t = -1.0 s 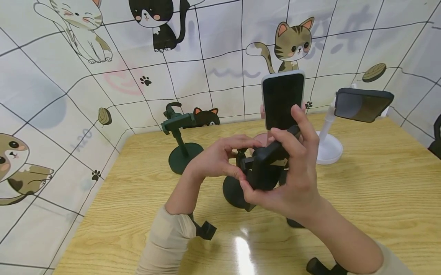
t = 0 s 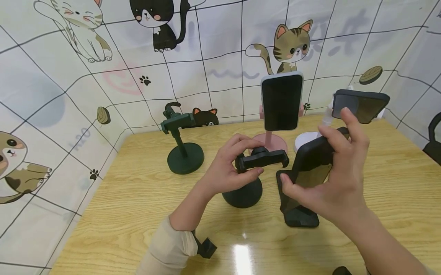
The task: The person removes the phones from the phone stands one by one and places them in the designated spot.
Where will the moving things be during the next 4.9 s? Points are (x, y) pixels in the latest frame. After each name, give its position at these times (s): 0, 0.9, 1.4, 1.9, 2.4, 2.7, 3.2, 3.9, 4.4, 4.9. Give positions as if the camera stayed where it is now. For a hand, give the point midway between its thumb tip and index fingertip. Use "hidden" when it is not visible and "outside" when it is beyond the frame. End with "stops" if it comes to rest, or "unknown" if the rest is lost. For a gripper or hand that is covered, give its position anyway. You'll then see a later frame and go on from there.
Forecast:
large black phone: (310, 167) (338, 194) (339, 200) (333, 199) stops
black phone stand: (248, 173) (237, 156) (227, 139) (225, 138) stops
left hand: (265, 159) (252, 141) (240, 121) (237, 117) (235, 115) (235, 115) (233, 115) (233, 115) stops
right hand: (306, 152) (321, 167) (321, 173) (316, 173) (318, 174) (317, 176) stops

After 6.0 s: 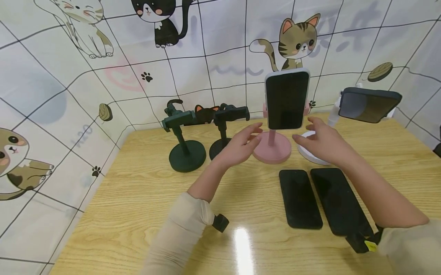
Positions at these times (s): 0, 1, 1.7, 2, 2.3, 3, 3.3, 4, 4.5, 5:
phone in light blue case: (287, 99) (288, 106) (287, 114) (284, 116) (280, 120) (276, 141) (275, 147) (272, 153) stops
pink phone stand: (272, 135) (272, 139) (270, 146) (266, 151) (261, 157) (257, 177) (257, 182) (255, 184) stops
left hand: (265, 130) (273, 117) (272, 124) (268, 128) (263, 134) (258, 158) (257, 164) (255, 168) (254, 168) (254, 161)
right hand: (304, 126) (306, 118) (306, 126) (304, 129) (299, 133) (293, 153) (292, 159) (288, 162) (289, 162) (293, 153)

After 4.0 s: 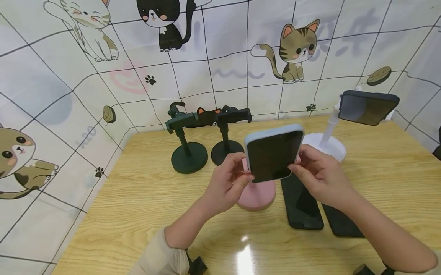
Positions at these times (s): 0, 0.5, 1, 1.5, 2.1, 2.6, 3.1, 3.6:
pink phone stand: (256, 184) (256, 185) (255, 185) (249, 191) stops
left hand: (256, 168) (255, 169) (255, 161) (262, 157) (264, 163) (263, 170) stops
right hand: (289, 163) (289, 163) (293, 154) (247, 146) (250, 140) (254, 143) (251, 144) (256, 145)

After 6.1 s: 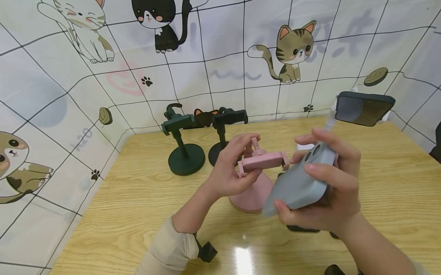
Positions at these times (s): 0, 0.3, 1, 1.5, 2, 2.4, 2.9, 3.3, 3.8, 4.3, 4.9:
phone in light blue case: hidden (319, 183) (385, 198) (382, 196) (377, 198) (376, 199) (375, 200) (375, 200) (375, 201) (377, 203) (377, 206)
pink phone stand: (256, 174) (256, 174) (263, 154) (271, 140) (268, 140) (267, 137) (263, 136) stops
left hand: (263, 153) (264, 154) (275, 131) (285, 119) (283, 122) (283, 116) (280, 110) (279, 109) stops

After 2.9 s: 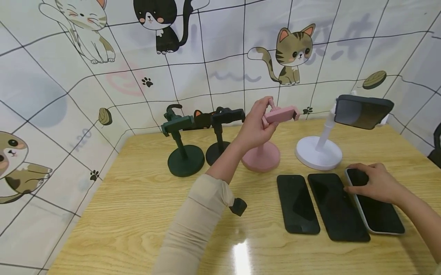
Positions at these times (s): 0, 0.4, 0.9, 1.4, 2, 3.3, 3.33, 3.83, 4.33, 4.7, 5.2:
phone in light blue case: (374, 202) (373, 202) (374, 203) (377, 206) (377, 210) (389, 214) stops
phone in dark gray case: (362, 112) (362, 112) (362, 112) (362, 112) (362, 112) (362, 112) (362, 112) (361, 112) (362, 126) (353, 142) (354, 152)
white phone stand: (324, 137) (324, 137) (324, 137) (324, 137) (324, 137) (324, 137) (324, 137) (335, 136) (336, 137) (337, 141) (332, 141)
left hand: (279, 112) (279, 110) (278, 108) (278, 108) (277, 108) (289, 135) (293, 136) (334, 112) (343, 119) (333, 124) (328, 127)
right hand: (350, 178) (349, 178) (348, 179) (349, 180) (351, 182) (360, 162) (362, 157) (373, 119) (378, 130) (379, 136) (380, 141)

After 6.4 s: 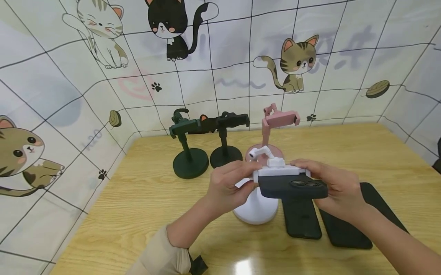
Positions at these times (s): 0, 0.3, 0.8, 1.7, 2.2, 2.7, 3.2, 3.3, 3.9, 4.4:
phone in dark gray case: (293, 187) (293, 185) (294, 179) (295, 178) (293, 178) (294, 179) (294, 178) (295, 176) (294, 171) (288, 176)
left hand: (264, 173) (265, 175) (265, 173) (265, 167) (280, 173) (282, 173) (282, 175) (282, 175) (281, 174) (279, 172)
right hand: (301, 175) (299, 175) (298, 169) (315, 176) (281, 181) (280, 173) (280, 172) (280, 171) (278, 165) (274, 174)

